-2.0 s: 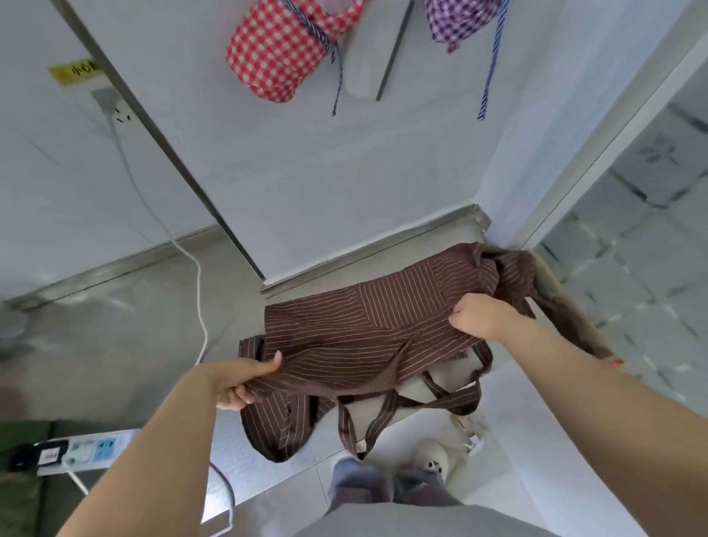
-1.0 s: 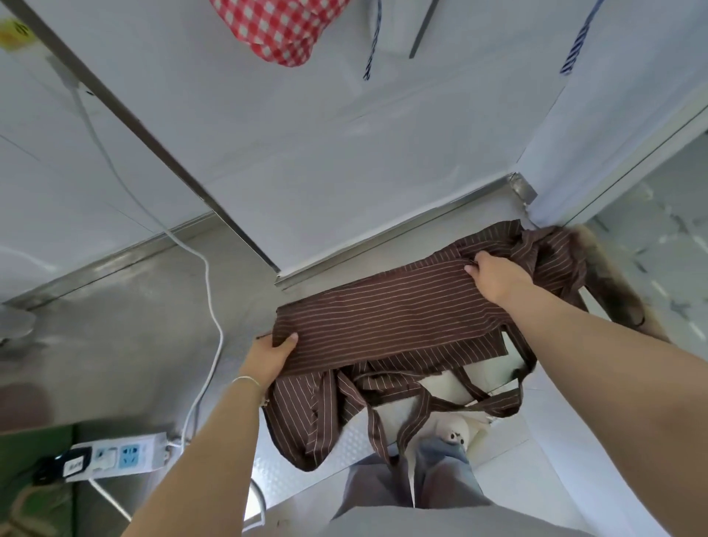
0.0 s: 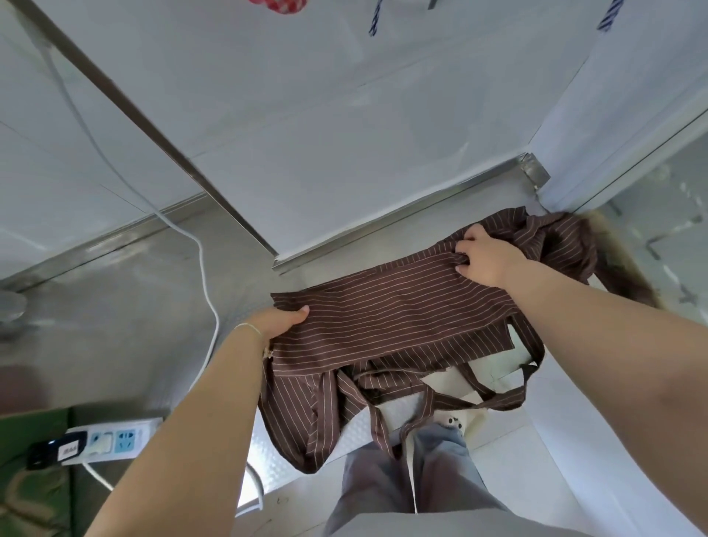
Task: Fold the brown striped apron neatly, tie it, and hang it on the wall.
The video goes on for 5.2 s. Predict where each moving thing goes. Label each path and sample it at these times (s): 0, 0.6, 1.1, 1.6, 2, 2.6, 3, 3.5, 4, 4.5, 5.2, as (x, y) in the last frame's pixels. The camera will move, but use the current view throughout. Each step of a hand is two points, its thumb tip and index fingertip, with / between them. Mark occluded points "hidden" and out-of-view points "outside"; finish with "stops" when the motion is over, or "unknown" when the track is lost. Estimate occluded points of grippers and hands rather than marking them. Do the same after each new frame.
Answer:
brown striped apron: (404, 304) (414, 303) (395, 340) (403, 341) (424, 333) (413, 318) (429, 311) (428, 305) (445, 303) (459, 294) (469, 287)
left hand: (314, 304)/(298, 314) (296, 285)/(298, 288) (257, 362)/(238, 350) (384, 365)/(375, 327) (404, 347)/(375, 327) (466, 333)/(465, 272) (464, 338)/(462, 268) (470, 336)/(485, 270) (474, 320)/(542, 307) (530, 352)/(517, 326) (507, 326)/(518, 303)
right hand: (455, 262)/(456, 250) (482, 254)/(489, 255) (451, 292)/(457, 287) (485, 325)/(504, 338) (665, 265)/(649, 258) (585, 228)/(575, 224) (585, 248)/(581, 251) (618, 252)/(611, 274) (627, 249)/(625, 244) (566, 274)/(567, 288) (601, 300)/(618, 300)

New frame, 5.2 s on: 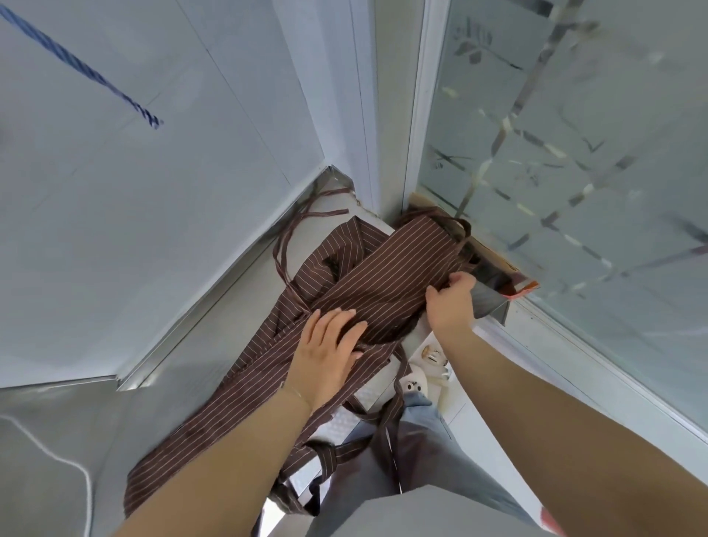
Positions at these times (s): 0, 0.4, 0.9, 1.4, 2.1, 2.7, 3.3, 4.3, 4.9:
brown striped apron: (310, 327) (325, 341) (312, 361) (313, 334) (308, 323) (270, 400) (247, 427) (262, 417) (273, 412)
left hand: (357, 350)/(359, 324) (329, 366)/(310, 339) (280, 339)/(275, 330) (348, 387)/(361, 345) (355, 373)/(344, 310) (198, 386)/(245, 391) (200, 403)/(214, 393) (230, 416)/(214, 388) (242, 422)/(231, 391)
right hand: (434, 285)/(452, 277) (354, 354)/(360, 325) (345, 340)/(363, 334) (404, 288)/(405, 299) (447, 218)/(431, 206) (212, 458)/(221, 410) (298, 395)/(297, 438) (361, 368)/(361, 369) (324, 392)/(342, 380)

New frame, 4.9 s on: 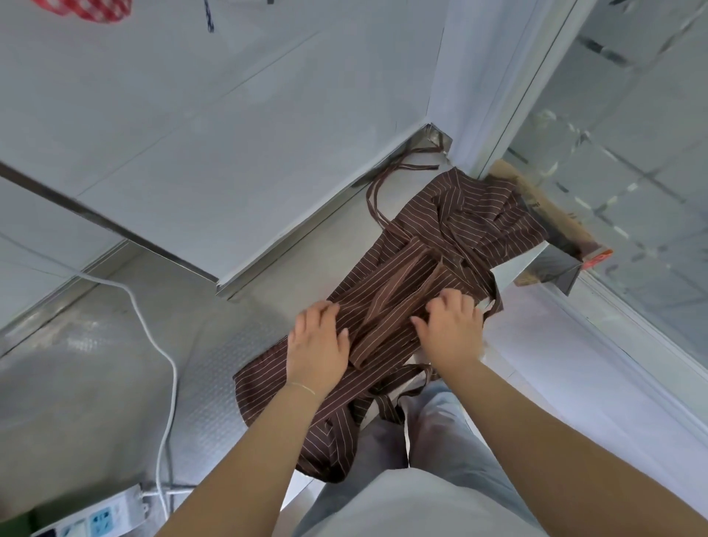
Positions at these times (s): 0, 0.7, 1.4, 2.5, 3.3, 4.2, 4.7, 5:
brown striped apron: (371, 327) (364, 331) (361, 328) (370, 324) (404, 297) (405, 284) (416, 294) (418, 300)
left hand: (348, 326)/(337, 300) (348, 363)/(337, 317) (283, 374)/(256, 375) (263, 342)/(256, 355) (381, 294)/(387, 297) (410, 337)/(420, 309) (395, 334)/(399, 286) (377, 316)/(395, 290)
right hand: (416, 317)/(432, 309) (399, 327)/(406, 308) (337, 379)/(339, 351) (327, 368)/(318, 334) (396, 324)/(398, 307) (450, 275)/(444, 266) (408, 337)/(406, 310) (365, 357)/(378, 319)

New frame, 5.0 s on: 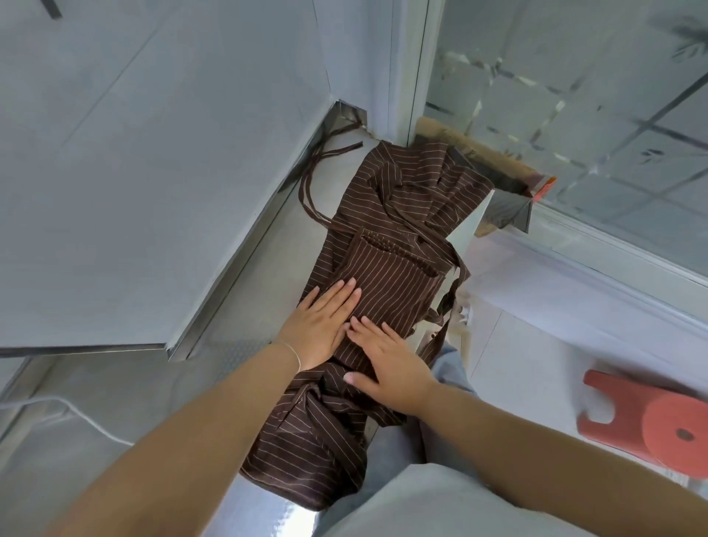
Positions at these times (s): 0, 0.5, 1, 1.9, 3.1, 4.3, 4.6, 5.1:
brown striped apron: (382, 292) (380, 289) (375, 285) (374, 276) (369, 253) (324, 160) (315, 120) (296, 183)
left hand: (345, 322)/(355, 289) (309, 357)/(341, 321) (341, 334)/(355, 314) (345, 295)/(350, 293) (344, 274)/(346, 289) (290, 101)/(306, 106) (363, 155)/(294, 101) (304, 172)/(285, 208)
right hand: (346, 371)/(347, 326) (387, 349)/(355, 319) (395, 337)/(387, 328) (394, 337)/(383, 310) (388, 285)/(373, 267) (331, 143)/(308, 179) (282, 105)/(297, 55) (337, 40)/(337, 87)

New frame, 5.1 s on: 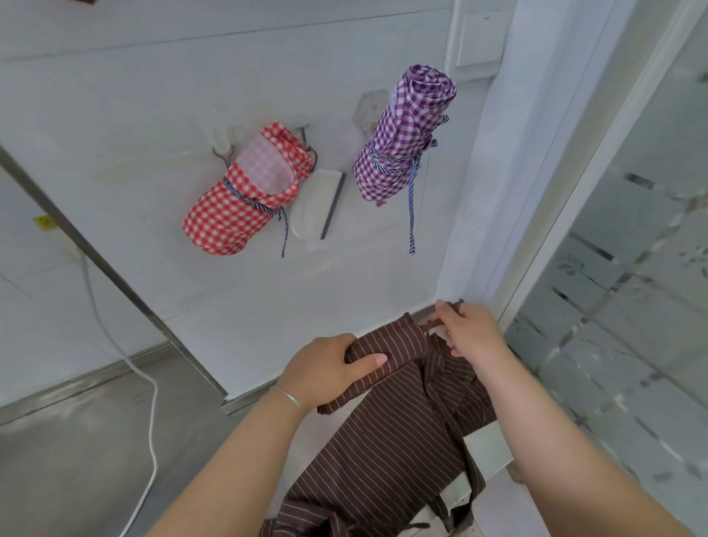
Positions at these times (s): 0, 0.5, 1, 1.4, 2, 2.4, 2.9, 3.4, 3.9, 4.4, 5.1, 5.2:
brown striped apron: (378, 352) (370, 345) (372, 348) (379, 339) (376, 323) (376, 327) (405, 349) (369, 296) (405, 337) (381, 300) (374, 299) (397, 309)
left hand: (386, 352)/(365, 362) (360, 328)/(358, 351) (360, 325)/(356, 351) (371, 319)/(378, 354) (372, 302)/(391, 332) (386, 328)/(391, 342) (397, 365)/(390, 343) (371, 302)/(364, 300) (398, 340)/(408, 326) (363, 283)/(375, 300) (343, 283)/(364, 303) (367, 287)/(383, 315)
right hand: (438, 297)/(428, 316) (452, 279)/(441, 311) (454, 268)/(462, 294) (390, 306)/(387, 308) (388, 363)/(367, 347) (401, 341)/(380, 327) (389, 323)/(410, 328) (381, 328)/(395, 344) (370, 296)/(383, 295) (424, 256)/(418, 270) (422, 327)/(445, 341) (424, 338)/(457, 347)

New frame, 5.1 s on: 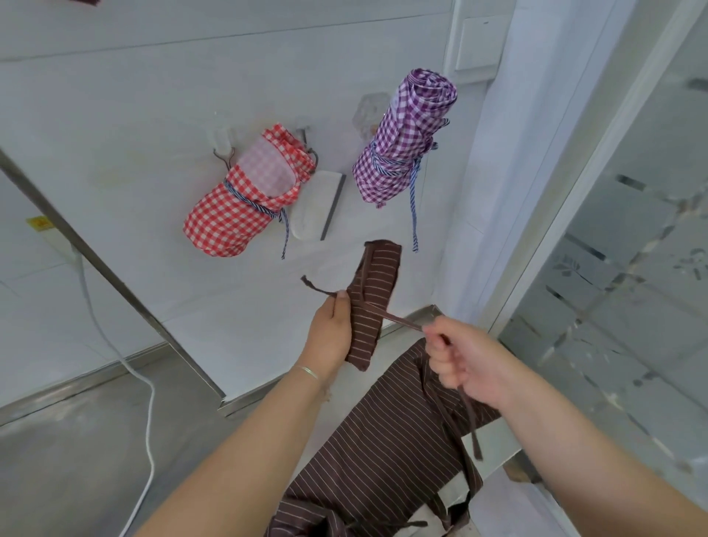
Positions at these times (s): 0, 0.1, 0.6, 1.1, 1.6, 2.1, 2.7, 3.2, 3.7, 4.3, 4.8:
brown striped apron: (373, 301) (396, 311) (424, 365) (408, 364) (401, 378) (412, 371) (406, 367) (373, 373) (391, 362) (408, 310) (398, 361)
left hand: (341, 285)/(362, 305) (365, 290)/(382, 317) (414, 325)/(404, 342) (392, 327)/(389, 348) (401, 344)/(404, 347) (411, 332)/(401, 348) (394, 320)/(399, 316) (385, 314)/(401, 307) (373, 301)/(391, 301) (384, 289)/(388, 287) (394, 321)/(413, 315)
right hand: (420, 329)/(443, 342) (422, 340)/(455, 348) (410, 314)/(410, 328) (392, 324)/(409, 330) (394, 334)/(395, 340) (391, 300)/(398, 315) (397, 310)/(397, 334) (395, 320)/(386, 328) (400, 297)/(402, 318) (443, 282)/(439, 296) (406, 313)/(413, 327)

